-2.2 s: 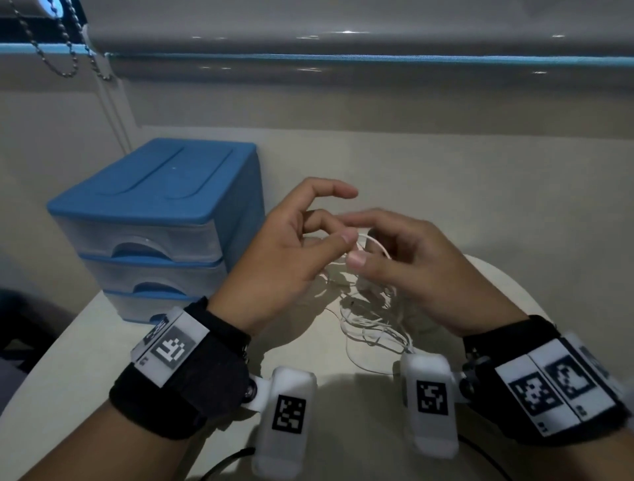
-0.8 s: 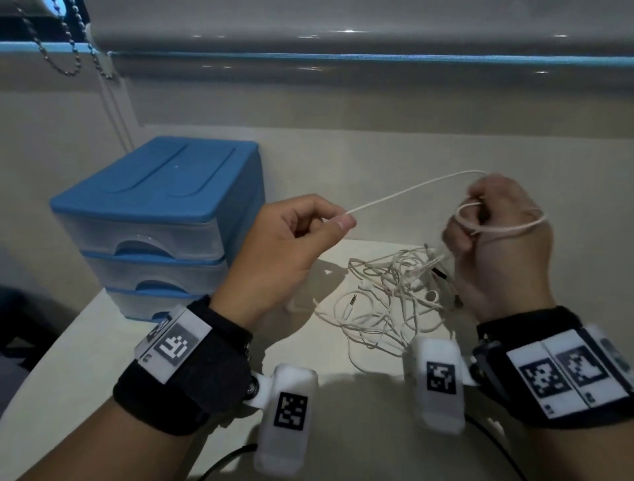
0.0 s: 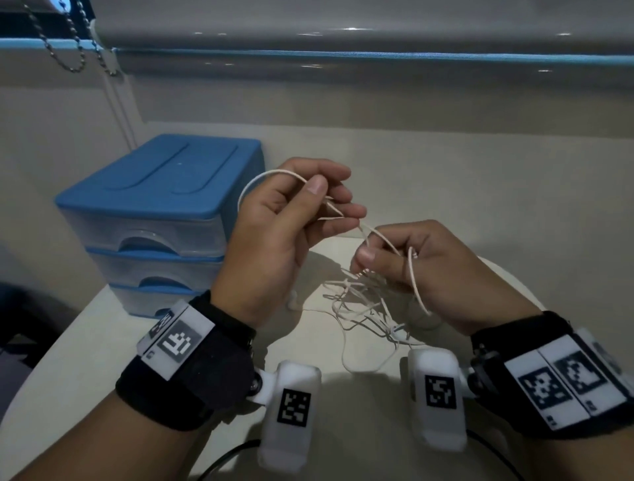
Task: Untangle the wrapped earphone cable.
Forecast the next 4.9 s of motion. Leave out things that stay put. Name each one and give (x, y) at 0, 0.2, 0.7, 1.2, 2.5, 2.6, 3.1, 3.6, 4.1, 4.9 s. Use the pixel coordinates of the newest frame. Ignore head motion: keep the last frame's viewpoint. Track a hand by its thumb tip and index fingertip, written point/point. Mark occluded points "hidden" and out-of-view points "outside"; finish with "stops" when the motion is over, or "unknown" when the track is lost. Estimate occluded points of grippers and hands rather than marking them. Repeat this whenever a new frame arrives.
white wired earphones: (357, 233) (380, 223) (410, 210) (390, 199) (385, 291) (389, 289) (372, 276) (350, 183) (349, 157) (364, 222)
left hand: (321, 183)/(344, 177) (357, 225)/(368, 185) (354, 249)/(363, 266) (334, 211)/(337, 193) (369, 359)/(372, 326) (365, 355)/(364, 339) (356, 265)/(347, 275) (318, 135)/(319, 146) (311, 86)/(317, 106) (384, 163)/(344, 176)
right hand: (360, 251)/(361, 272) (392, 208)/(378, 235) (477, 162)/(456, 176) (436, 168)/(422, 197) (433, 241)/(376, 188) (397, 274)/(357, 241) (418, 314)/(394, 286) (401, 287)/(392, 280) (384, 261)/(388, 258) (400, 215)/(393, 226)

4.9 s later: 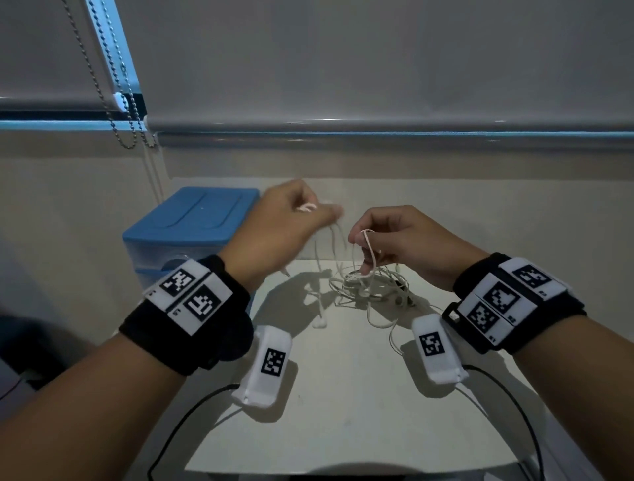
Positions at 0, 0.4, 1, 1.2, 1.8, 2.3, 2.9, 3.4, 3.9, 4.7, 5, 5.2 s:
white wired earphones: (335, 243) (348, 266) (314, 229) (309, 205) (303, 198) (291, 190) (282, 194) (342, 295) (358, 255) (338, 320) (343, 317) (344, 315)
left hand: (343, 205)/(318, 213) (351, 264)/(344, 247) (303, 168)/(314, 200) (282, 127)/(304, 167) (292, 142)/(293, 113) (285, 116)/(293, 97) (255, 127)/(275, 120) (359, 280)/(347, 257) (331, 337)/(333, 302) (315, 337)/(304, 328) (342, 331)/(342, 302) (338, 334)/(331, 318)
right hand: (360, 238)/(355, 246) (346, 235)/(358, 242) (371, 276)/(363, 263) (375, 288)/(366, 268) (397, 268)/(390, 269) (369, 286)/(345, 252) (366, 272)/(339, 264) (384, 207)/(368, 236) (426, 161)/(392, 163) (359, 325)/(366, 322) (349, 324)/(368, 326) (360, 332)/(368, 332)

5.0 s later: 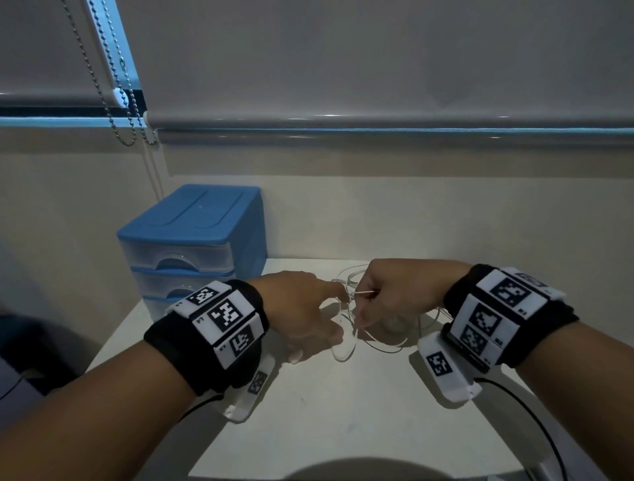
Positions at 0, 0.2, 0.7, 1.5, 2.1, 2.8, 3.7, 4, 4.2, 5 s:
white wired earphones: (347, 317) (347, 315) (364, 282) (319, 304) (314, 278) (313, 281) (322, 267) (317, 269) (318, 270) (344, 269)
left hand: (346, 332)/(346, 302) (342, 334)/(335, 319) (303, 305)/(301, 325) (319, 252)/(337, 234) (312, 254)/(328, 232) (307, 234)/(317, 251) (291, 218)/(318, 241) (288, 214)/(320, 236) (291, 215)/(322, 236) (338, 274)/(334, 263)
right hand: (354, 325)/(373, 327) (365, 333)/(373, 333) (422, 212)/(431, 213) (385, 238)/(396, 217) (326, 267)/(326, 272) (385, 225)/(378, 231) (414, 234)/(416, 244) (368, 254)/(377, 282) (355, 257)/(363, 265) (354, 254)/(357, 254)

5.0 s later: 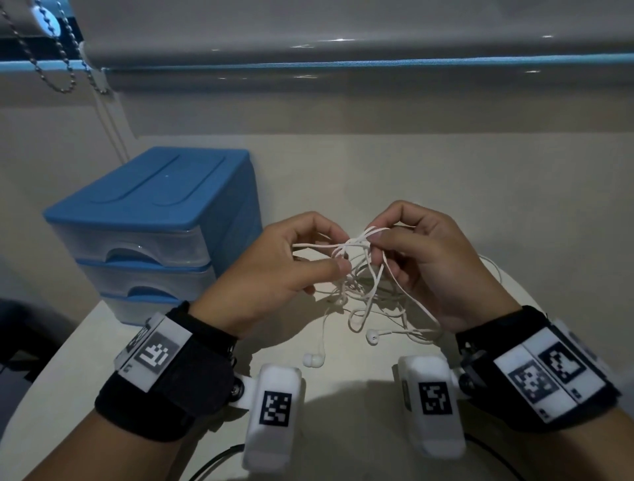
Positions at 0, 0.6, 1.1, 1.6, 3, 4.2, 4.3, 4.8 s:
white wired earphones: (357, 258) (351, 270) (363, 268) (351, 261) (336, 272) (373, 244) (374, 246) (344, 261)
left hand: (348, 266)/(344, 249) (341, 249)/(342, 252) (343, 260)/(353, 268) (330, 227)/(348, 227) (309, 213)/(338, 216) (372, 264)/(380, 262) (367, 260)/(368, 272) (333, 221)/(342, 241)
right hand: (370, 238)/(375, 238) (350, 259)/(355, 252) (404, 212)/(409, 211) (370, 219)/(353, 243) (490, 181)/(485, 188) (401, 202)/(390, 212) (399, 197)/(387, 208) (361, 289)/(363, 278)

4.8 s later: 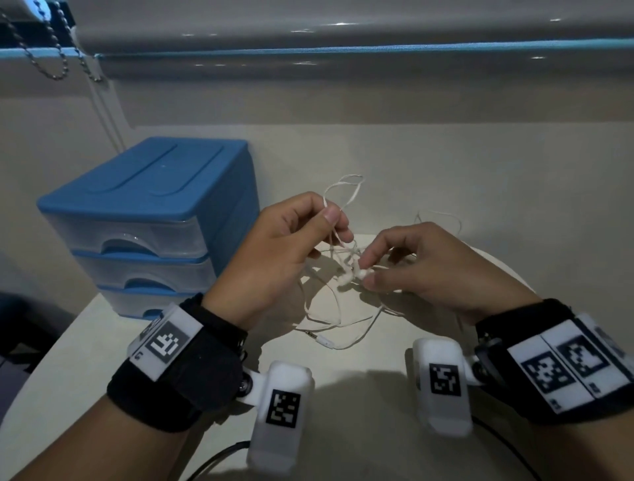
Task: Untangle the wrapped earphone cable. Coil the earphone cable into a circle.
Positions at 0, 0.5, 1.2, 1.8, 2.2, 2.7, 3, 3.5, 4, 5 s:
white wired earphones: (345, 253) (320, 253) (354, 240) (353, 203) (360, 215) (361, 238) (323, 62) hidden hidden hidden
left hand: (333, 212)/(343, 232) (314, 200)/(328, 214) (353, 217)/(362, 250) (328, 195)/(312, 247) (349, 208)/(369, 265) (369, 179)/(388, 252) (345, 79)/(358, 146) unknown
right hand: (362, 282)/(363, 270) (400, 255)/(379, 258) (357, 238)/(352, 246) (400, 188)/(412, 226) (387, 208)/(387, 227) (357, 216)/(335, 171) (334, 113)/(269, 5) unknown

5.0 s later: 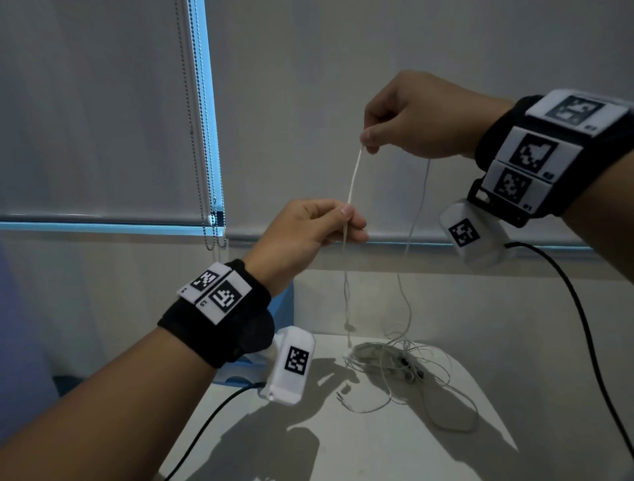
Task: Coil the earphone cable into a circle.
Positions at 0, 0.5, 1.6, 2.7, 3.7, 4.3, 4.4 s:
white wired earphones: (353, 193) (362, 191) (357, 225) (315, 266) (342, 262) (329, 268) (339, 268)
left hand: (345, 210)/(360, 226) (343, 268)/(357, 284) (331, 223)/(335, 249) (316, 241)/(322, 222) (341, 255)/(357, 269) (329, 245)/(343, 233) (339, 247)/(357, 258)
right hand: (362, 134)/(369, 151) (405, 83)/(406, 102) (416, 210)/(421, 223) (325, 296)/(339, 320) (354, 252)/(362, 272) (351, 275)/(361, 299) (357, 253)/(367, 278)

